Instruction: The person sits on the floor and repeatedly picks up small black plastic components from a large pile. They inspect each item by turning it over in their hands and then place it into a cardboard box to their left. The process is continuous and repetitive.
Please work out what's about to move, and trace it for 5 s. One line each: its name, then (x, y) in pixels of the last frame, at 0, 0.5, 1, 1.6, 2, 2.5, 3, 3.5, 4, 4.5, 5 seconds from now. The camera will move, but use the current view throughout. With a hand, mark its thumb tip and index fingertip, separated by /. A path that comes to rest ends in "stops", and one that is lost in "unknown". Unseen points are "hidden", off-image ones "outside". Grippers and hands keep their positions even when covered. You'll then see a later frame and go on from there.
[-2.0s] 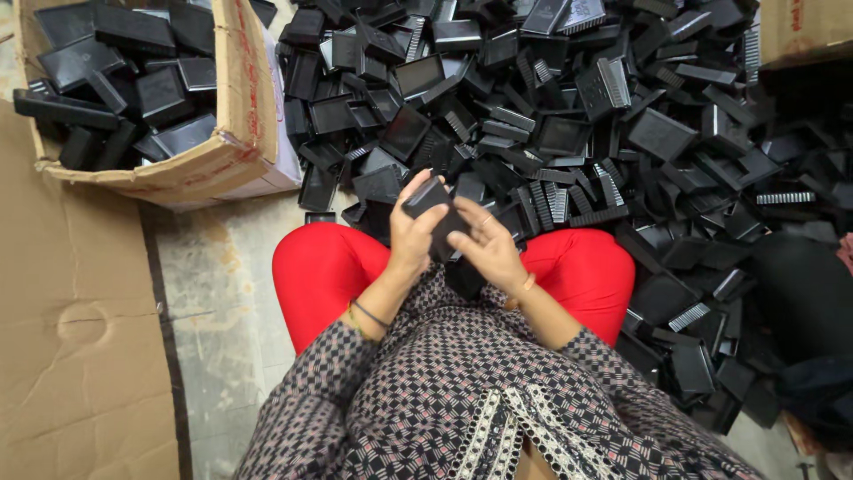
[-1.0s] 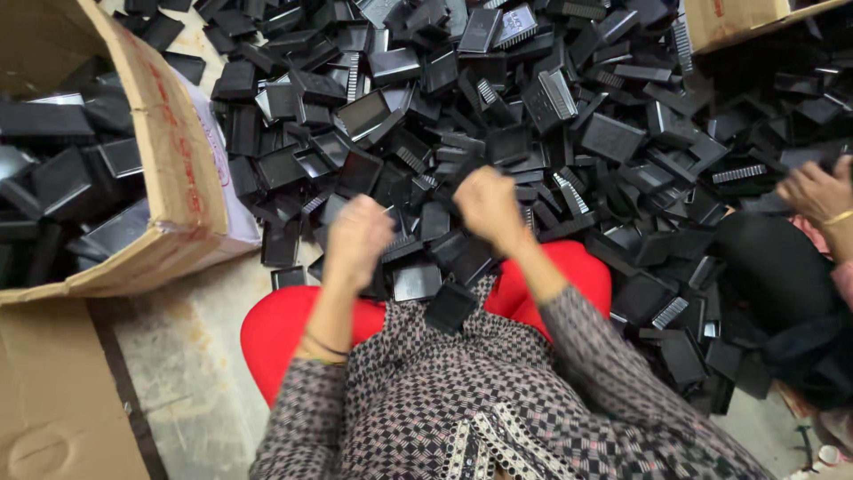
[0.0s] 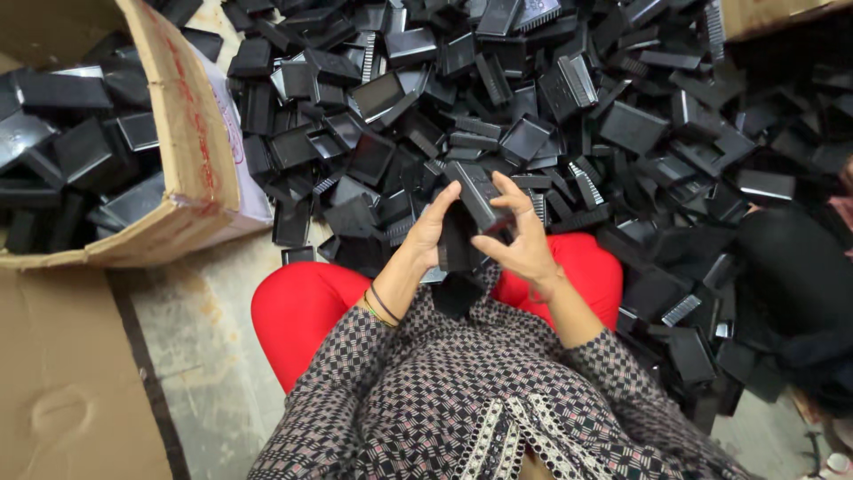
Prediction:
black plastic case half: (454, 245) (417, 272) (412, 275) (392, 280) (403, 269) hidden hidden hidden hidden hidden hidden
black ribbed plastic case: (478, 195) (434, 214) (444, 235) (458, 196) (426, 215) (71, 65) (124, 94) stops
black plastic case half: hidden hidden hidden hidden hidden hidden (386, 203) (389, 207) (429, 250) (423, 250) (416, 236)
black ribbed plastic case: hidden hidden hidden hidden hidden hidden (461, 54) (455, 62) (501, 181) (439, 192) (427, 223)
left hand: (454, 189)/(477, 195) (404, 222)/(423, 216) (417, 226)/(428, 223) (404, 236)/(412, 236) (414, 235)/(411, 223) (132, 101)/(65, 84) (371, 168)/(381, 157) (385, 178)/(392, 168) (434, 189)/(447, 201) (429, 196)/(440, 191) (367, 186)/(414, 175)
right hand: (473, 238)/(490, 201) (447, 241)/(461, 210) (445, 255)/(439, 222) (472, 221)/(478, 209) (449, 224)/(442, 204) (430, 201)/(433, 180) (462, 80)/(455, 54) (440, 87)/(445, 64) (493, 196)/(503, 177) (459, 207)/(462, 180) (437, 249)/(440, 209)

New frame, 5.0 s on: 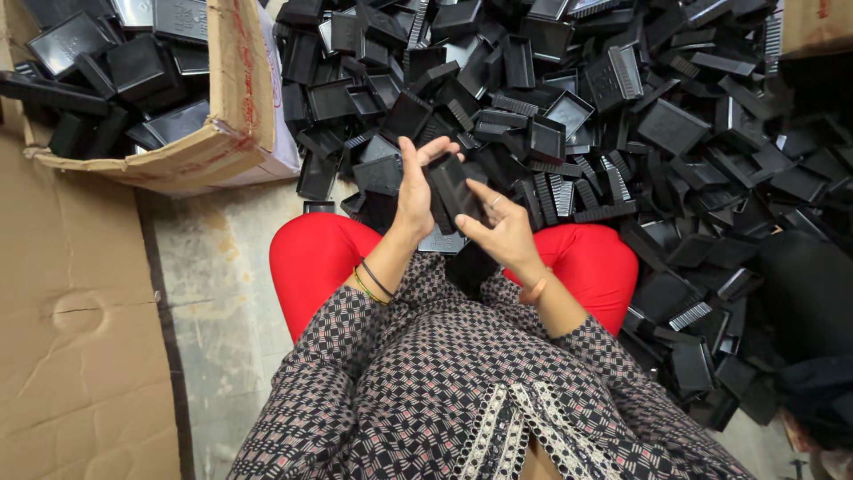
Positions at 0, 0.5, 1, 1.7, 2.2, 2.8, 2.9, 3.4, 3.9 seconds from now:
black ribbed plastic case: (454, 191) (431, 206) (146, 54) hidden hidden hidden hidden hidden hidden
black plastic case: hidden hidden hidden (404, 159) (450, 196) (453, 184) (452, 179) (411, 189) hidden
black plastic case half: hidden hidden hidden (476, 84) (454, 160) (462, 182) hidden hidden hidden
left hand: (401, 145)/(448, 143) (440, 201)/(433, 164) (130, 26)/(124, 35) (400, 145)/(396, 125) (447, 149)/(464, 160) (417, 146)/(443, 133) (453, 164)/(440, 134) (413, 162)/(397, 152) (224, 55)/(193, 34)
right hand: (461, 217)/(469, 179) (456, 218)/(452, 199) (491, 159)/(508, 136) (471, 78)/(490, 69) (472, 178)/(475, 157) (451, 210)/(464, 174) (445, 214)/(460, 180) (438, 209)/(437, 191) (608, 129)/(617, 130)

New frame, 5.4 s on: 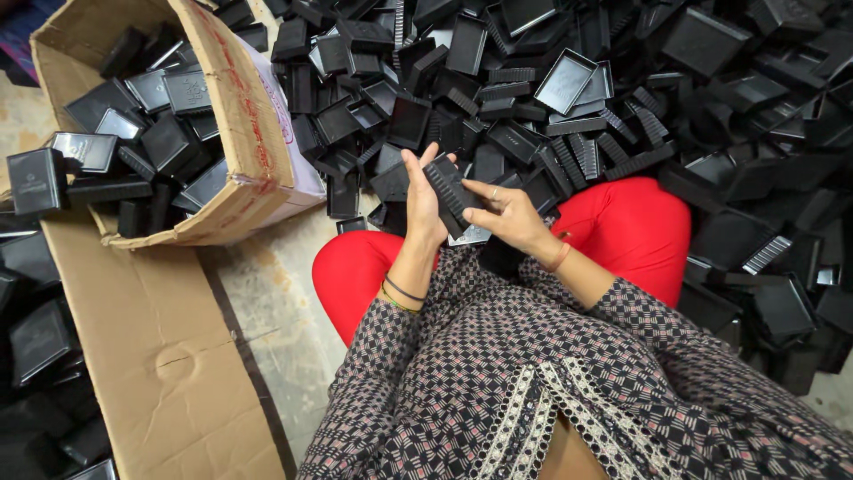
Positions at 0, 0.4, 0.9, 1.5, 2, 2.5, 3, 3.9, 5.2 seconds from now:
black ribbed plastic case: (450, 195) (452, 190) (155, 94) hidden hidden hidden hidden hidden hidden
black plastic case: hidden hidden hidden (427, 184) (487, 212) (445, 180) (436, 182) hidden hidden
black plastic case half: hidden hidden hidden (568, 128) (493, 153) (453, 176) hidden hidden hidden
black plastic case: hidden hidden hidden hidden hidden hidden hidden (470, 249) (470, 177)
left hand: (402, 159)/(436, 147) (403, 171)/(434, 171) (205, 90)/(154, 92) (420, 172)/(412, 146) (464, 161)/(482, 165) (391, 155)/(427, 130) (432, 168)/(425, 137) (424, 201)/(428, 184) (431, 157)/(455, 147)
right hand: (467, 215)/(463, 182) (464, 214)/(469, 185) (508, 158)/(517, 150) (584, 106)/(577, 101) (515, 171)/(517, 152) (465, 208)/(468, 168) (468, 196)/(456, 172) (483, 228)/(480, 218) (470, 194)/(482, 151)

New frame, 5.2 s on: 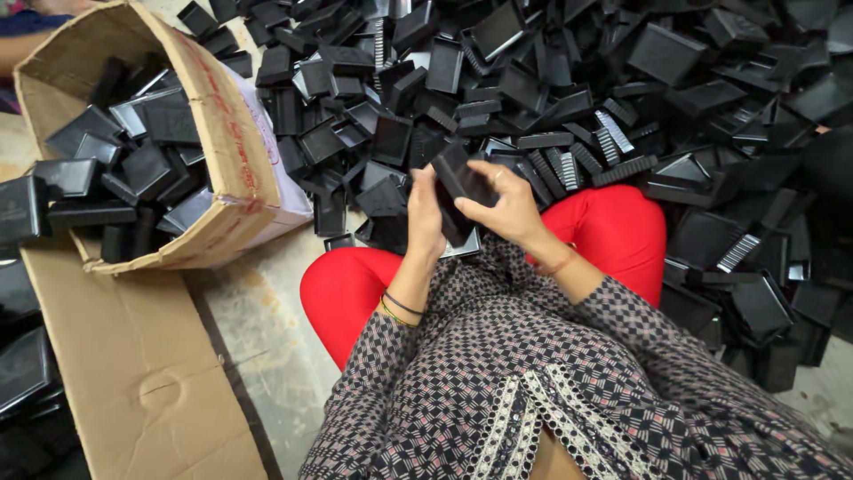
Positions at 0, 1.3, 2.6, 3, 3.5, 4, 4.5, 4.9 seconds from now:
black plastic case: (460, 191) (123, 165) hidden hidden hidden hidden hidden hidden
black plastic case: hidden hidden (478, 167) (455, 188) (412, 204) (138, 163) stops
black plastic case: hidden hidden hidden hidden hidden hidden (400, 159) (368, 181)
left hand: (421, 172)/(444, 162) (103, 135)/(84, 141) (447, 157)/(458, 165) (431, 162)/(436, 144) (416, 198)/(403, 165) (257, 130)/(191, 113) (353, 156)/(405, 143) (368, 163)/(368, 154)
right hand: (461, 207)/(471, 165) (498, 109)/(501, 106) (472, 197)/(494, 156) (456, 217)/(464, 179) (428, 216)/(421, 207) (437, 106)/(449, 100) (410, 136)/(410, 127) (366, 101)/(370, 97)

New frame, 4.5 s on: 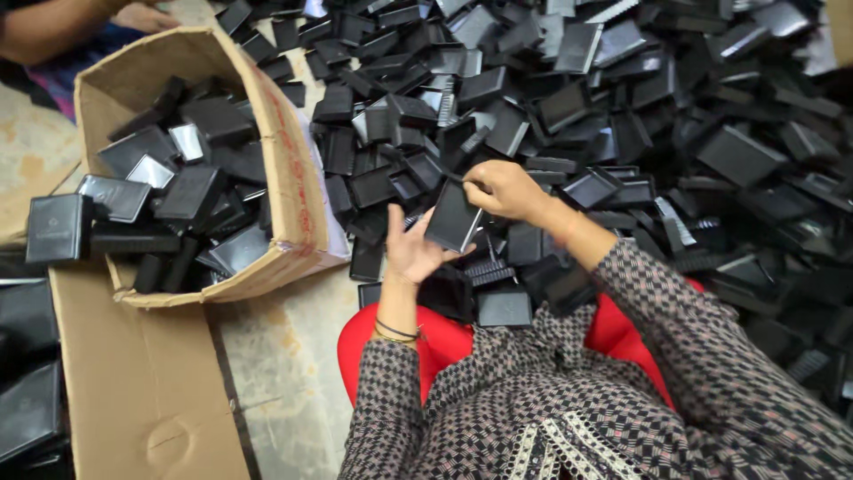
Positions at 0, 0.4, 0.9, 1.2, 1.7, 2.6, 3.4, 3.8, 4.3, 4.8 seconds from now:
black plastic case: (453, 216) (406, 226) (417, 226) (446, 237) (489, 273) (457, 281) (159, 134) hidden hidden hidden
black plastic case half: hidden hidden hidden (596, 165) (509, 277) hidden hidden hidden hidden hidden
black plastic case: hidden hidden hidden hidden hidden hidden (507, 297) (463, 275) (479, 275) (497, 256)
black plastic case half: hidden hidden hidden hidden hidden hidden hidden (624, 133) (548, 182) (513, 243)
left hand: (406, 206)/(458, 199) (408, 207)/(408, 197) (397, 198)/(400, 196) (427, 203)/(443, 204) (489, 258)/(477, 226) (462, 274)/(442, 244) (439, 249)/(470, 261) (456, 250)/(460, 231) (472, 230)/(480, 232) (459, 221)/(488, 202)
right hand: (464, 193)/(465, 184) (416, 147)/(419, 143) (475, 157)/(472, 140) (590, 163)/(608, 146) (506, 303)/(517, 268) (485, 285)/(473, 271) (514, 268)/(516, 267) (615, 149)/(620, 139) (565, 207)/(569, 183) (514, 274)/(522, 239)

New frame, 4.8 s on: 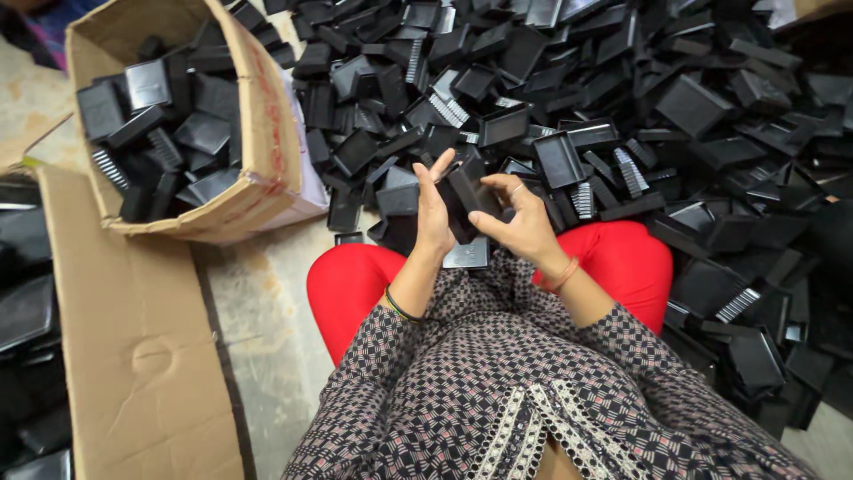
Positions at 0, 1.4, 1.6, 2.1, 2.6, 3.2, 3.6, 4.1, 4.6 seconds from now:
black plastic case: (461, 203) (429, 213) (280, 101) hidden hidden hidden hidden hidden hidden
black plastic case half: hidden hidden hidden (461, 191) (442, 192) (440, 212) (436, 213) (437, 175) (439, 217)
black plastic case half: hidden hidden hidden hidden hidden hidden hidden (513, 171) (520, 137)
left hand: (425, 169)/(456, 154) (416, 201)/(400, 185) (279, 110)/(226, 95) (464, 189)/(454, 178) (429, 171)/(431, 156) (428, 189)/(434, 177) (429, 188)/(434, 178) (433, 166)/(424, 158) (424, 182)/(427, 179)
right hand: (474, 219)/(483, 186) (441, 218)/(439, 200) (454, 193)/(456, 160) (444, 128)/(453, 112) (538, 114)/(544, 113) (560, 85)/(570, 45) (545, 110)/(537, 86) (547, 190)/(527, 164) (498, 162)/(523, 135)

